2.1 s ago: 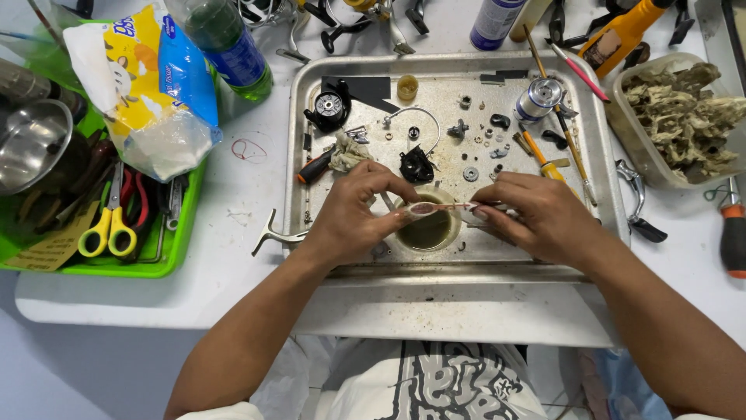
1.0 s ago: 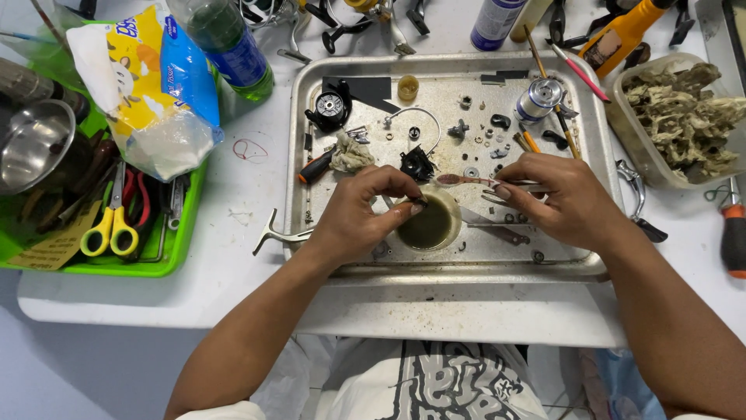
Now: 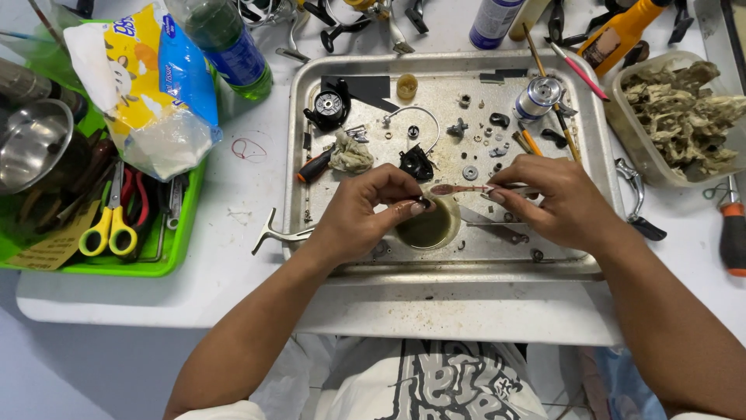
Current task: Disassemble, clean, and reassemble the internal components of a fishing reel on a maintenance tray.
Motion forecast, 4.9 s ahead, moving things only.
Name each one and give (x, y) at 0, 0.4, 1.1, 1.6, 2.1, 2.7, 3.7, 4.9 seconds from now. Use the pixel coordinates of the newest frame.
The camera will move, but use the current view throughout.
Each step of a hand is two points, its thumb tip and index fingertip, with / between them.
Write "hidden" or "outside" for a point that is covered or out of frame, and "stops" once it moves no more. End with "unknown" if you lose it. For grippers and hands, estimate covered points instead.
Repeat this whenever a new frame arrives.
pink and white toothbrush: (493, 189) (487, 192) (510, 175) (495, 188) (486, 193) (477, 200) (476, 202) (483, 178)
small black ring-shaped reel part: (423, 202) (425, 204) (418, 193) (418, 198) (421, 202) (418, 194) (414, 214) (420, 199)
left hand: (419, 211)/(419, 195) (424, 211)/(419, 198) (417, 203)/(425, 177) (422, 214)/(424, 188) (422, 216)/(420, 196) (418, 207)/(413, 185) (416, 214)/(418, 207) (418, 210)/(419, 196)
right hand: (493, 199)/(490, 187) (490, 200)/(486, 186) (515, 186)/(506, 172) (501, 200)/(497, 184) (491, 198)/(493, 185) (490, 209)/(479, 202) (495, 191)/(504, 175) (494, 183)/(502, 175)

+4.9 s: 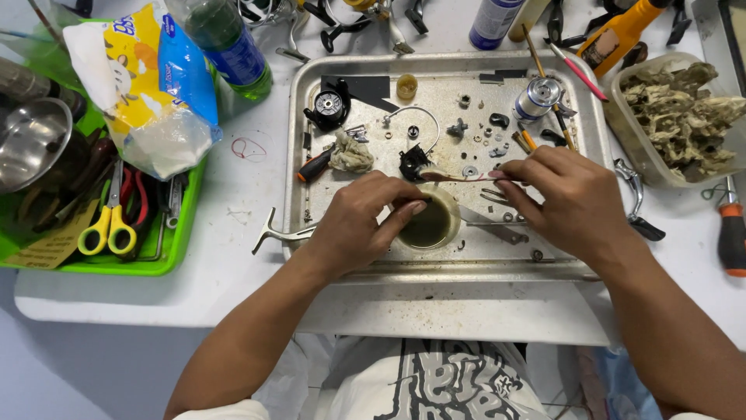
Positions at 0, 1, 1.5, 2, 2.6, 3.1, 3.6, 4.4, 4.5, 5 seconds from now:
pink and white toothbrush: (484, 178) (505, 231) stops
small black ring-shaped reel part: (421, 199) (430, 221) (420, 219) (402, 184) (470, 182) (473, 183) (472, 194) hidden hidden hidden
crumpled stained tissue: (351, 153) (351, 153) (344, 153) (407, 151) (486, 174) (477, 176) (480, 184) (438, 205) (454, 205) (476, 213)
left hand: (418, 210)/(419, 197) (435, 235)/(445, 215) (424, 225)/(431, 207) (408, 192)/(403, 170) (476, 189)/(483, 166) (456, 197)/(455, 183) (463, 206)/(472, 187) (455, 213)/(452, 122) (454, 208)/(440, 109) (475, 233)/(441, 118)
right hand: (494, 184)/(502, 176) (511, 237)/(503, 216) (372, 167)/(365, 149) (424, 146)/(415, 143) (476, 186)/(467, 179) (477, 192)/(474, 175) (480, 192)/(477, 181) (469, 222)/(443, 217) (483, 218)/(462, 217) (493, 224)/(472, 212)

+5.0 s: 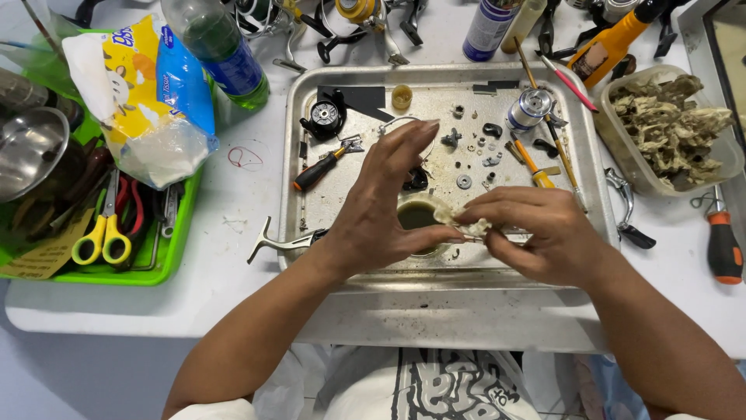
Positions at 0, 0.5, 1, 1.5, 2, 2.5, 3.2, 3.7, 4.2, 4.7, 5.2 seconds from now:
crumpled stained tissue: (463, 222) (470, 186) (491, 201) (482, 198) (484, 165) (477, 183) (480, 204) (467, 214) (479, 199) (454, 203) (462, 205)
left hand: (463, 241)/(427, 130) (418, 249)/(427, 120) (423, 263)/(412, 123) (394, 297)/(395, 126) (304, 190)/(377, 90) (309, 181)/(382, 93) (451, 187)/(427, 133) (446, 169)/(419, 123) (473, 235)/(445, 190) (448, 200)/(439, 186) (454, 210)/(459, 197)
right hand: (481, 231)/(461, 220) (473, 203)/(465, 187) (504, 205)/(480, 192) (492, 204)/(473, 189) (507, 177)/(486, 160) (494, 192)/(473, 171) (499, 203)/(480, 182) (484, 215)/(465, 195) (492, 202)/(483, 185) (464, 231)/(469, 162) (470, 208)/(471, 187)

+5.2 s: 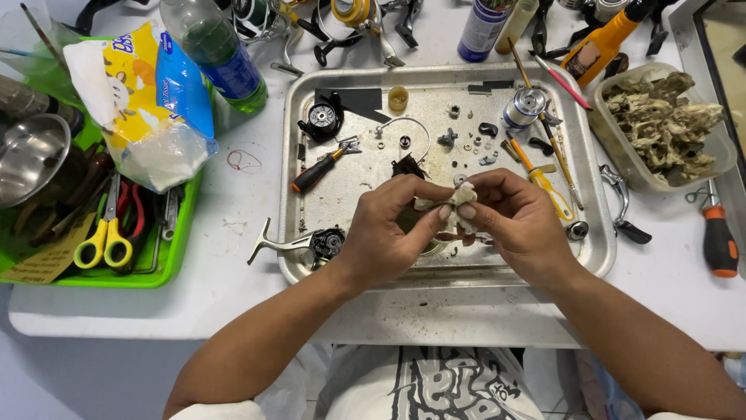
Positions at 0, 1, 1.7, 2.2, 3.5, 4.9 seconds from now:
crumpled stained tissue: (455, 204) (460, 207) (458, 200) (456, 208) (466, 212) (477, 217)
left hand: (447, 210)/(452, 197) (453, 216)/(450, 205) (452, 217)/(452, 194) (452, 220)/(449, 200) (453, 216)/(457, 188) (455, 224)/(461, 212)
right hand: (464, 208)/(465, 187) (472, 202)/(462, 189) (473, 204)/(462, 172) (463, 216)/(469, 200) (468, 219)/(471, 201) (470, 211)/(467, 208)

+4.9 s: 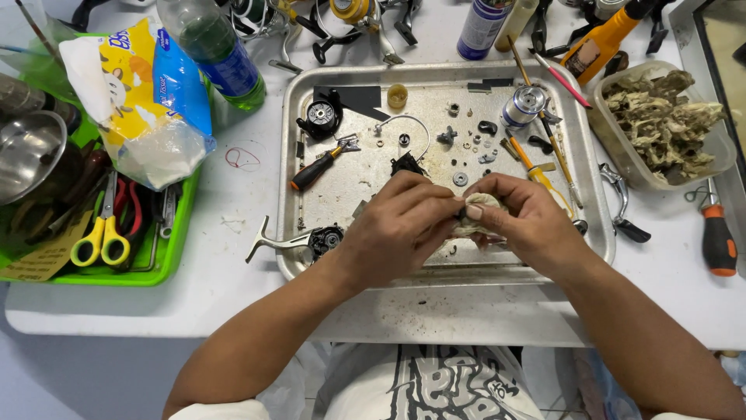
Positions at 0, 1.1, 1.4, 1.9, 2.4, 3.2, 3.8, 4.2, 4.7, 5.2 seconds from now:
small black ring-shaped reel part: (462, 212) (445, 190) (446, 195) (446, 205) (447, 213) (460, 213) (458, 211) (459, 203) (456, 199) (459, 205)
crumpled stained tissue: (478, 216) (502, 191) (454, 221) (473, 205) (467, 213) (473, 204) (471, 205) (479, 199) (468, 206) (482, 210)
left hand: (456, 223)/(462, 211) (441, 206)/(451, 182) (444, 216)/(457, 191) (447, 220)/(447, 206) (458, 225)/(452, 207) (460, 226)/(457, 212) (462, 225)/(456, 209) (457, 218)/(462, 202) (454, 211)/(461, 195) (451, 212)/(466, 191)
right hand: (471, 210)/(468, 207) (504, 196)/(501, 169) (467, 207)/(447, 192) (472, 204)/(469, 189) (469, 212)/(465, 203) (471, 208)/(466, 199) (471, 208)/(468, 202) (468, 201)/(470, 203) (460, 205)/(470, 209) (480, 219)/(475, 222)

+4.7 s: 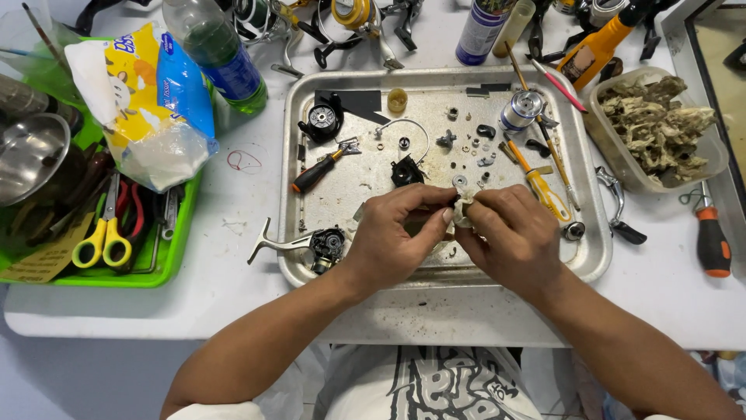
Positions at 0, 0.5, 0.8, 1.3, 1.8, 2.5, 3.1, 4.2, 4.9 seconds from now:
small black ring-shaped reel part: (453, 203) (456, 209) (453, 207) (459, 226) (455, 217) (445, 205) (445, 203) (432, 184) hidden
crumpled stained tissue: (465, 210) (479, 214) (483, 216) (484, 219) (479, 225) (511, 198) (519, 190) (499, 189) (498, 239)
left hand: (452, 215)/(458, 200) (449, 216)/(463, 196) (450, 212)/(458, 189) (455, 235)/(465, 220) (452, 223)/(460, 202) (437, 204)/(445, 187) (435, 201)/(450, 184) (422, 185)/(424, 173) (456, 235)/(455, 185)
right hand: (457, 209)/(467, 214) (477, 223)/(472, 227) (480, 226)/(486, 222) (469, 230)/(477, 215) (465, 228)/(467, 228) (498, 197)/(506, 191) (503, 186)/(502, 174) (499, 200)/(488, 187) (455, 236)/(449, 219)

